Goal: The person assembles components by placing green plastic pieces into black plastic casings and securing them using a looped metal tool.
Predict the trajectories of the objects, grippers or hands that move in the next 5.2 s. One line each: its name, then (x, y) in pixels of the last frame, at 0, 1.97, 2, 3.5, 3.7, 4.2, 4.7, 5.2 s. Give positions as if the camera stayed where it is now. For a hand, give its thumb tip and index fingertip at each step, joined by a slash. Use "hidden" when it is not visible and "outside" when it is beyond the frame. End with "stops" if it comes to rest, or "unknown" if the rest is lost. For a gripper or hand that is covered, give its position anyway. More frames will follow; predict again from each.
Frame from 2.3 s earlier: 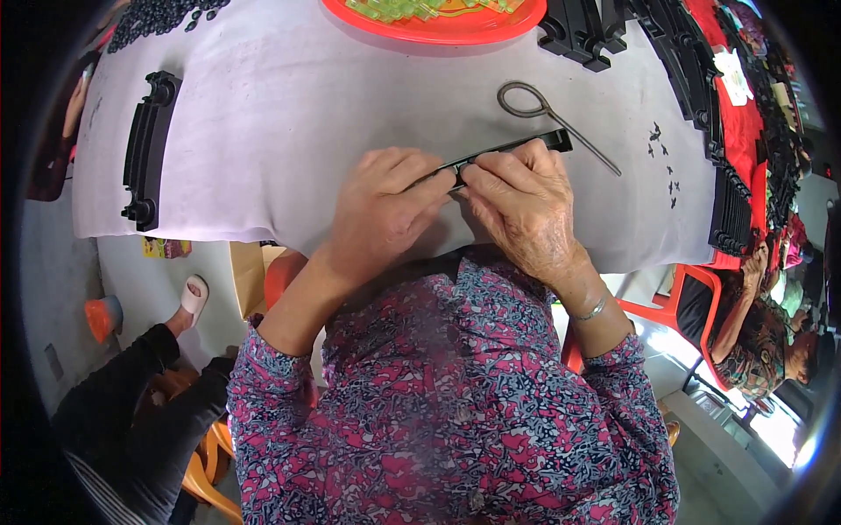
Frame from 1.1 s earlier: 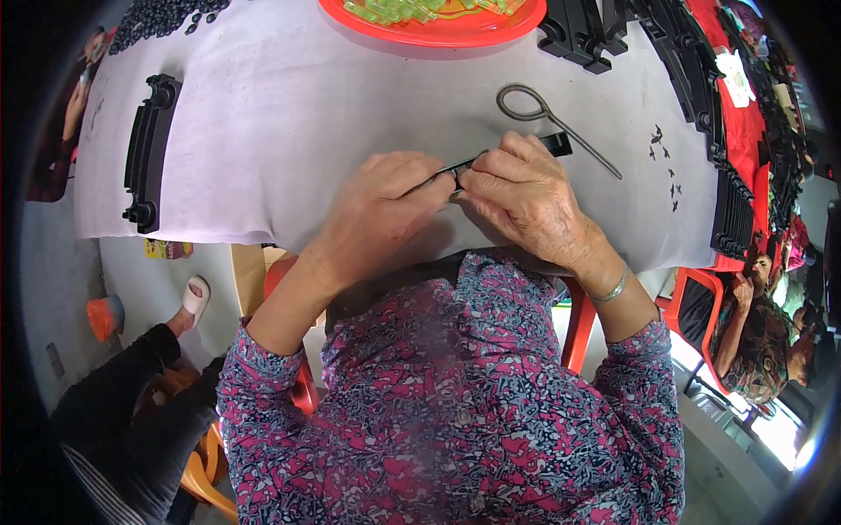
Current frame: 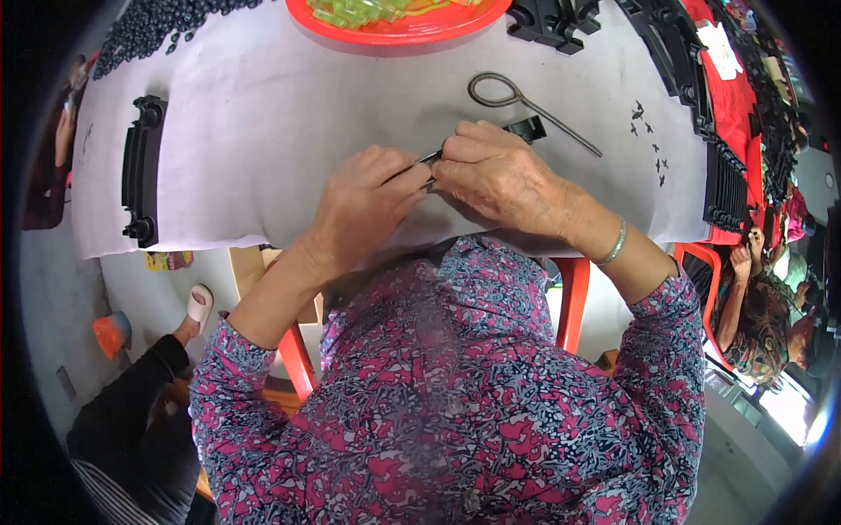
long black plastic casing: (434, 163) (445, 161) (445, 161) (452, 165) stops
looped metal tool: (534, 108) (591, 107) (590, 106) (539, 102) (543, 101) (560, 105) stops
left hand: (415, 194)/(424, 173) (440, 185)/(457, 161) (440, 184)/(459, 160) (444, 197)/(459, 159) stops
right hand: (450, 191)/(453, 184) (629, 52)/(581, 117) (617, 53)/(571, 122) (496, 63)/(497, 133) (509, 69)/(508, 130) (557, 55)/(531, 125) (590, 65)/(556, 124) (593, 65)/(566, 125)

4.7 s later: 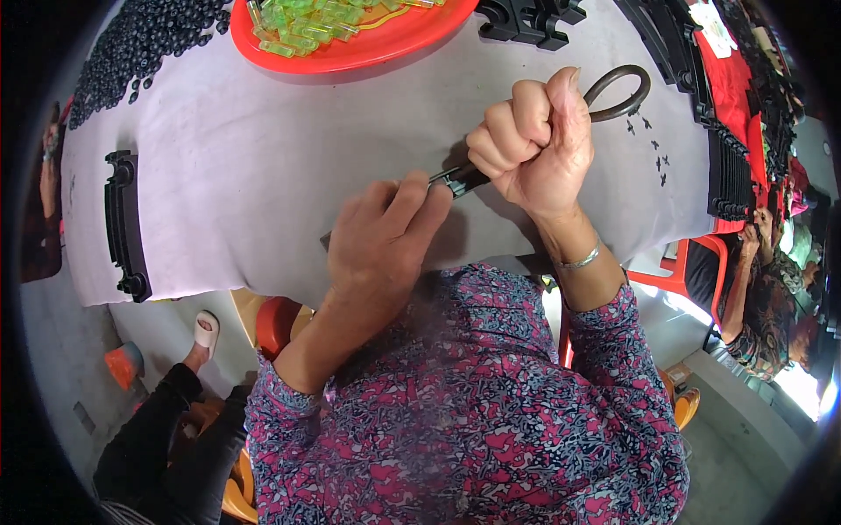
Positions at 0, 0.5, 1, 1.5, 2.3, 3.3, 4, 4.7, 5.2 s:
long black plastic casing: (428, 192) (428, 193) (426, 191) (427, 190) (427, 191) (423, 190) (412, 198) (428, 211) (422, 210)
looped metal tool: (549, 129) (547, 128) (549, 129) (549, 125) (549, 128) (538, 122) (647, 138) (615, 148) (555, 151)
left hand: (423, 221)/(439, 190) (423, 223)/(438, 189) (421, 221)/(438, 188) (423, 221)/(440, 188) (422, 220)/(438, 187) (416, 207)/(437, 179) (391, 205)/(439, 186) (400, 237)/(414, 164) (419, 233)/(431, 208)
right hand: (577, 65)/(541, 138) (580, 64)/(553, 139) (576, 66)/(544, 139) (576, 59)/(553, 130) (569, 63)/(545, 139) (553, 55)/(529, 126) (708, 109)/(632, 137) (691, 111)/(624, 142) (634, 95)/(568, 153)

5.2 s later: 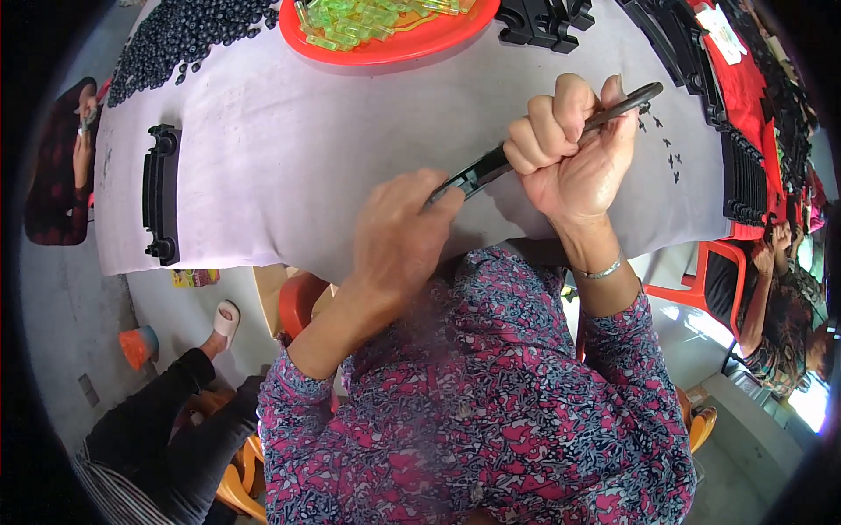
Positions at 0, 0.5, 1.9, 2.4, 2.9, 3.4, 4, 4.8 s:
looped metal tool: (565, 134) (557, 135) (550, 156) (550, 158) (561, 136) (558, 138) (558, 138) (623, 111)
left hand: (443, 217)/(455, 192) (449, 224)/(457, 194) (455, 224)/(465, 193) (454, 230)/(465, 196) (444, 221)/(465, 198) (449, 223)/(463, 198) (444, 221)/(462, 199) (441, 216)/(449, 180)
right hand: (633, 82)/(577, 134) (608, 79)/(562, 139) (583, 90)/(546, 172) (569, 98)/(521, 182) (596, 76)/(557, 151) (583, 75)/(549, 154) (587, 80)/(555, 152) (648, 59)/(614, 114)

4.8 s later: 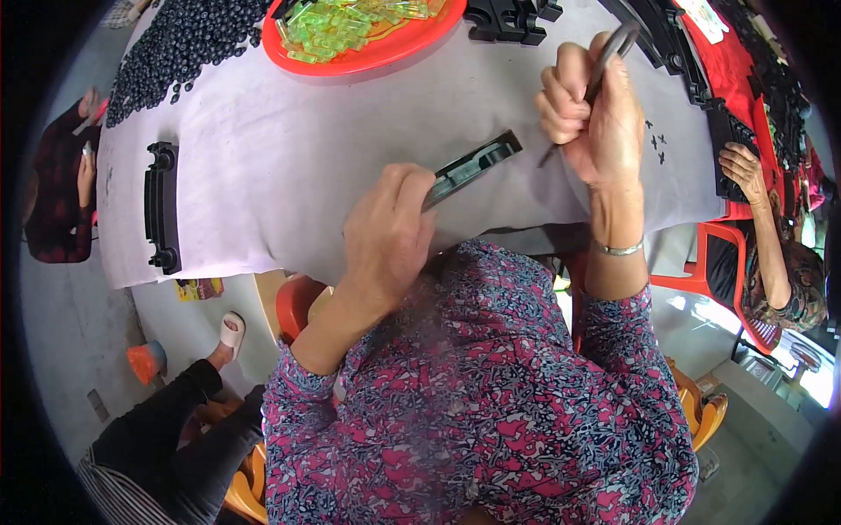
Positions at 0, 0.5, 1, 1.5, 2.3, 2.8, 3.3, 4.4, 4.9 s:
long black plastic casing: (434, 188) (422, 191) (403, 184) (405, 182) (384, 192) (392, 190) (198, 181) (173, 204) (173, 204)
looped metal tool: (591, 92) (541, 115) (532, 112) stops
long black plastic casing: hidden outside outside outside outside outside outside outside (533, 4)
left hand: (426, 212)/(429, 176) (412, 211)/(407, 179) (393, 202)/(385, 174) (398, 200)/(390, 170) (391, 211)/(388, 182) (406, 212)/(399, 186) (213, 208)/(187, 206) (210, 198)/(181, 180) (367, 189)/(362, 167)
right hand: (610, 38)/(582, 96) (502, 96)/(524, 110) (450, 181)/(445, 156) (447, 205)/(440, 163) (409, 210)/(414, 203) (423, 210)/(414, 204) (436, 180)/(417, 163) (550, 56)/(562, 41) (547, 50)/(562, 48)

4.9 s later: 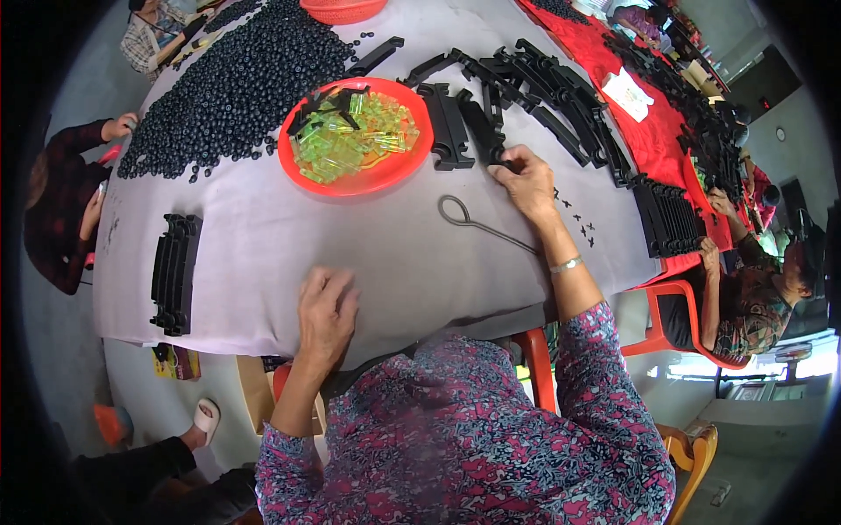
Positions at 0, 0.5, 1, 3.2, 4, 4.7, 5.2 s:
long black plastic casing: (481, 131) (388, 225) (393, 279) (386, 294) (392, 294) (397, 289) (389, 293)
left hand: (353, 292)/(350, 274) (348, 291)/(325, 264) (384, 303)/(376, 265) (389, 305)/(384, 266) (385, 288)/(386, 273) (386, 289)/(390, 271) (380, 316)/(378, 270)
right hand: (492, 171)/(503, 167) (457, 270)/(455, 250) (459, 281)/(446, 263) (416, 284)/(405, 277) (407, 288)/(394, 278) (457, 222)/(460, 207) (477, 227)/(477, 209)

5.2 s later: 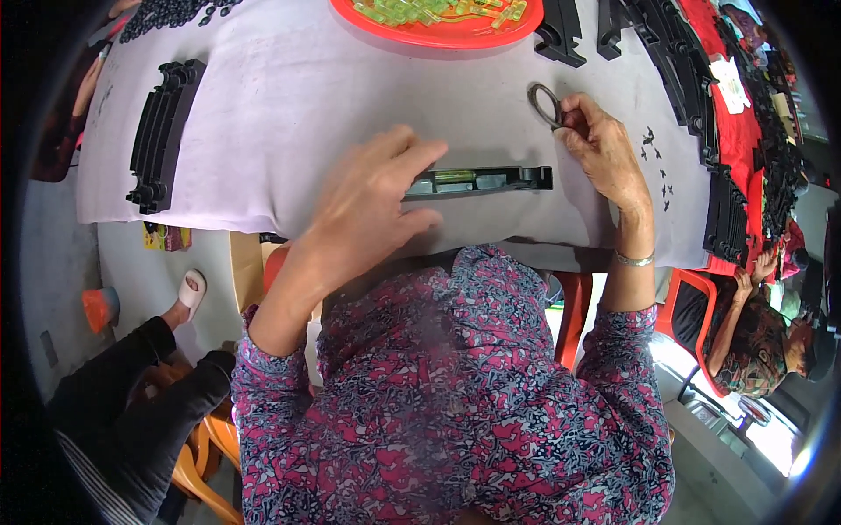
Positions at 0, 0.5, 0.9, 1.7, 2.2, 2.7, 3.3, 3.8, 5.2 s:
looped metal tool: (568, 134) (610, 140) (539, 141) (549, 155) (554, 156) (561, 156) (582, 156) (591, 166) (566, 142)
left hand: (423, 207)/(439, 148) (438, 199)/(439, 166) (441, 199)/(442, 171) (444, 196)/(439, 164) (445, 193)/(440, 160) (436, 198)/(442, 148) (653, 204)/(658, 194) (652, 186)/(641, 178) (434, 205)/(439, 170)
right hand: (559, 135)/(564, 115) (663, 88)/(627, 95) (574, 86)/(547, 131) (594, 116)/(559, 153) (599, 111)/(560, 163) (596, 115)/(567, 150) (534, 158)/(569, 108) (548, 141)/(534, 124) outside

